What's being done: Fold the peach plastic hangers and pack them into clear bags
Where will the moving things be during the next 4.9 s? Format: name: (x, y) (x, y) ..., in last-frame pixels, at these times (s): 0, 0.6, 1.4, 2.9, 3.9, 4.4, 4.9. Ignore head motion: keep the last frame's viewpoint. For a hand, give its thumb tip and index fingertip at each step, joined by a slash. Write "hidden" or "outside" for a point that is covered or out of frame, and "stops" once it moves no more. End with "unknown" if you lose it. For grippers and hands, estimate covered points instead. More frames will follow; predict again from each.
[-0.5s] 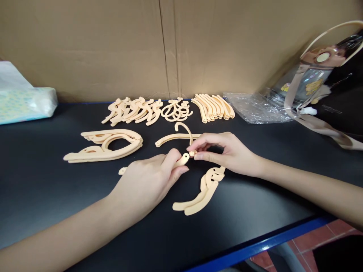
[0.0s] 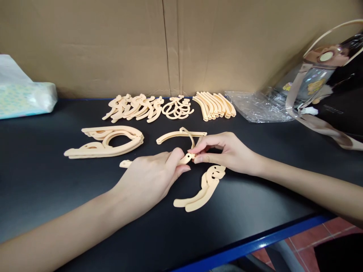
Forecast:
peach plastic hanger hook: (189, 134) (195, 131) (173, 120) (185, 131) (189, 134) (180, 128) (188, 128)
curved peach plastic hanger arm: (183, 161) (187, 162) (157, 167) (149, 184) (163, 187) (162, 184) (158, 188)
curved peach plastic hanger arm: (180, 134) (180, 134) (180, 134) (207, 149) (213, 159) (207, 167) (201, 165)
left hand: (188, 165)/(176, 171) (191, 166)/(179, 171) (180, 149)/(176, 146) (183, 154)/(195, 157) (190, 169)/(199, 171) (191, 159)/(192, 171) (189, 154)/(200, 156)
right hand: (194, 162)/(189, 158) (195, 163)/(192, 165) (198, 138)/(196, 133) (205, 136)/(224, 139) (207, 127)/(234, 135) (196, 174)/(211, 163) (196, 172)/(199, 163)

